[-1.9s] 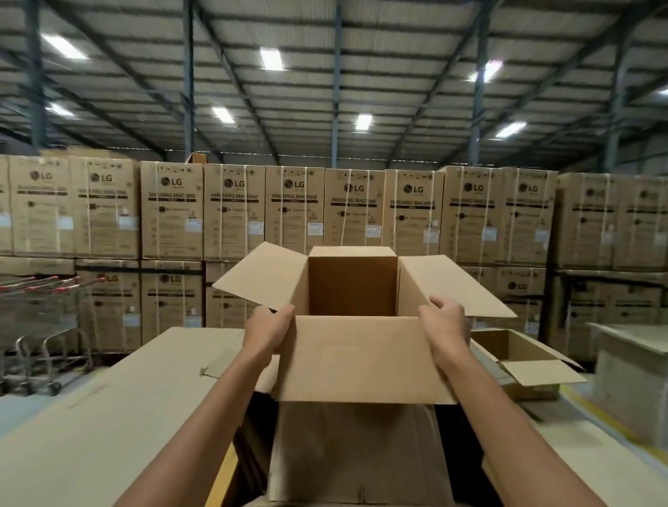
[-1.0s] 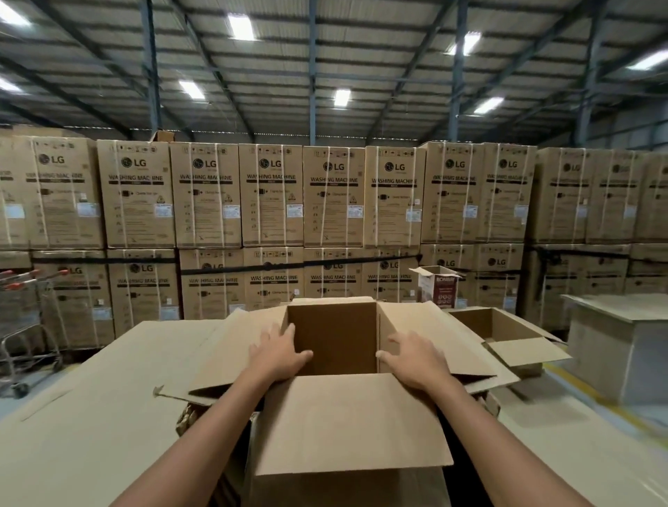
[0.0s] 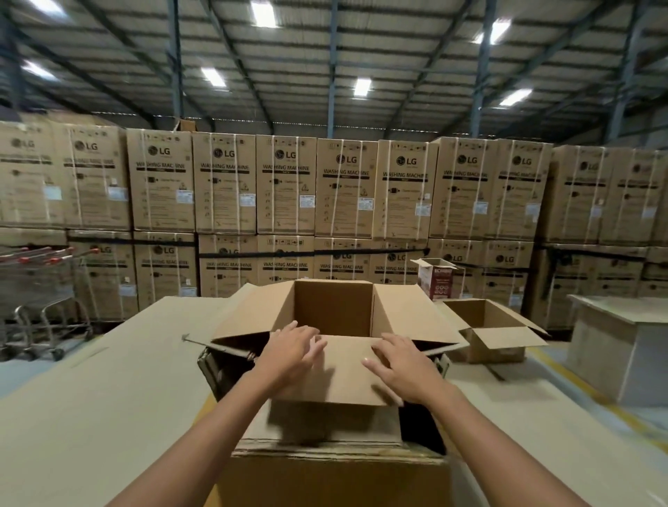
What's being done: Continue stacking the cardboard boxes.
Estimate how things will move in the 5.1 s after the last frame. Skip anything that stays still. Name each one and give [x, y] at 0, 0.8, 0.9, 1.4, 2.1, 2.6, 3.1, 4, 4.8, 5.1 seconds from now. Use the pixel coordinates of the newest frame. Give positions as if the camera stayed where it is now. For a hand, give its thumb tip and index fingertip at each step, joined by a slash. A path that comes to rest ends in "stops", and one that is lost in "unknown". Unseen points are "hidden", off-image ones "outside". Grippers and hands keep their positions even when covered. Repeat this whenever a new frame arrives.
left hand: [324, 339]/[318, 333] outside outside outside outside outside outside [609, 346]/[596, 337] [518, 312]/[509, 309] [474, 323]/[461, 320]
right hand: [363, 356]/[372, 346] outside outside outside outside outside outside [627, 347]/[616, 339] [531, 301]/[521, 300] [504, 313]/[498, 321]

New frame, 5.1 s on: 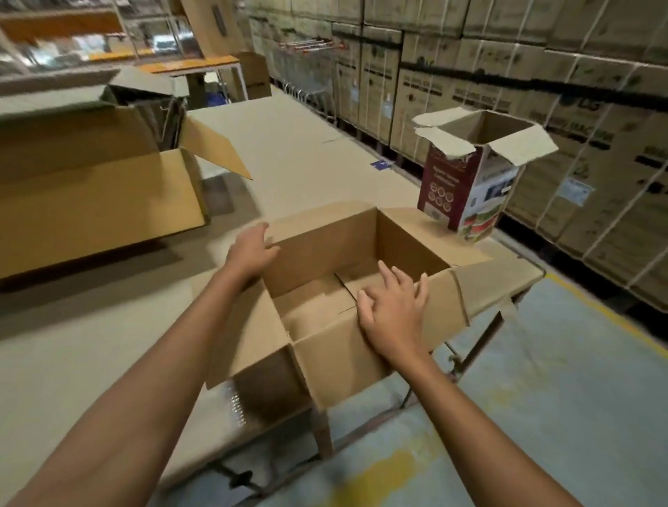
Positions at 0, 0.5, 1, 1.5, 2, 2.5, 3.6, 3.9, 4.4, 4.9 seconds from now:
shallow brown cardboard box: [329, 298] [320, 300] [315, 312] [314, 322] [254, 366] outside outside outside outside outside
left hand: [279, 248]/[268, 229] [237, 297]/[234, 287] [254, 362]/[233, 376] [276, 441]/[232, 427] outside outside unknown
right hand: [363, 294]/[360, 300] [363, 267]/[351, 276] [348, 264]/[359, 239] [381, 345]/[392, 294] [361, 381]/[368, 325] outside outside outside outside outside

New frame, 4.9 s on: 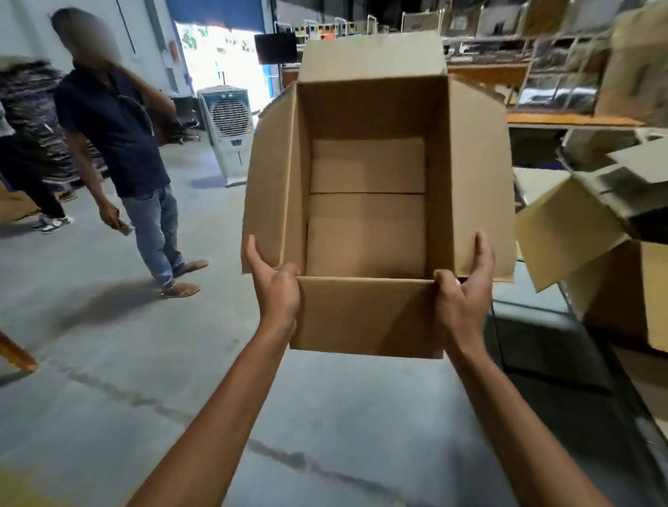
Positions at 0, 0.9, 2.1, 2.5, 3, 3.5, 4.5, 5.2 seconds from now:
shallow brown cardboard box: [371, 199] [579, 47] outside outside outside outside outside outside
left hand: [291, 268]/[254, 233] [483, 114]/[463, 86] outside outside outside outside outside outside
right hand: [443, 272]/[482, 234] [618, 119]/outside outside outside outside outside outside outside

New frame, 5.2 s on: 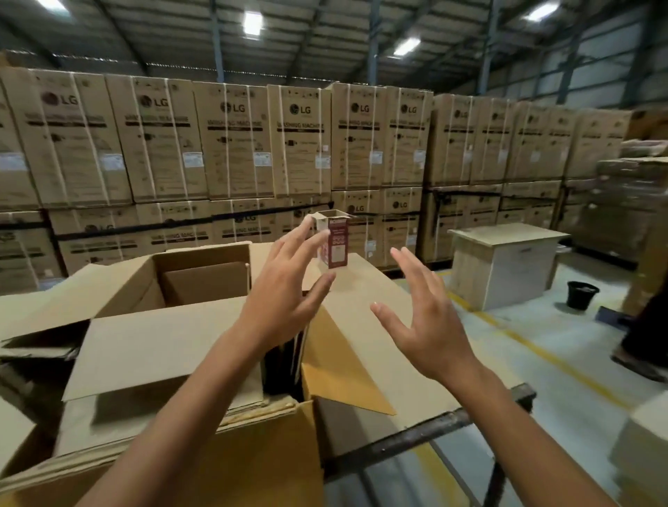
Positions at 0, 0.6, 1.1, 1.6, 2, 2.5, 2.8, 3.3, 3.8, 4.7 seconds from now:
left hand: [336, 270]/[328, 228] outside/[653, 368] [623, 368]/[606, 348] [575, 325]/[562, 315] [545, 291]/[532, 284] [473, 269]/[464, 264] [434, 249]/[425, 245] [398, 231]/[393, 229] [365, 203]/[361, 202] [342, 223]/[339, 226]
right hand: [373, 301]/[391, 247] outside outside [623, 335]/[620, 330] [581, 289]/[575, 286] [494, 262]/[489, 259] [450, 244]/[445, 241] [402, 229]/[397, 226] [370, 206]/[364, 203] [342, 209]/[339, 211]

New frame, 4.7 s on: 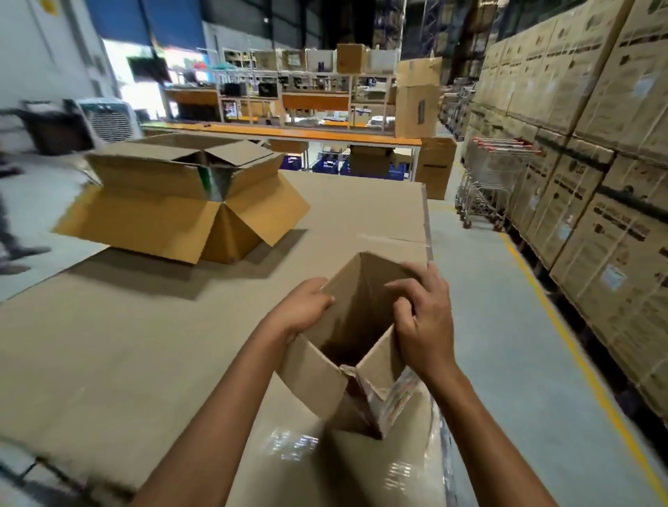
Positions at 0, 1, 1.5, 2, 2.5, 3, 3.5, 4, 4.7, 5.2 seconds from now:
small maroon printed carton: [355, 340] outside outside outside outside outside outside outside outside outside
left hand: [334, 297]/[338, 299] outside outside outside outside outside outside outside outside outside
right hand: [402, 295]/[386, 287] outside outside outside outside outside outside outside outside outside

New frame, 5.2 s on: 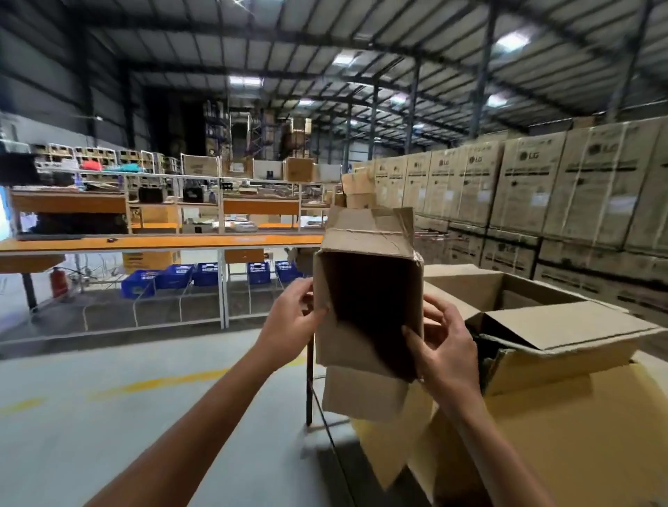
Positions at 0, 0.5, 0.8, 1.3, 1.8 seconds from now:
small maroon printed carton: [367, 312] [415, 239] [451, 232] [485, 272] [491, 293]
left hand: [339, 297]/[333, 285] [392, 228]/[398, 223] [432, 221]/[440, 213] [472, 258]/[468, 257] [489, 276]/[492, 267]
right hand: [398, 327]/[420, 294] [432, 249]/[457, 230] [465, 248]/[487, 230] [499, 265]/[531, 267] [503, 285]/[531, 277]

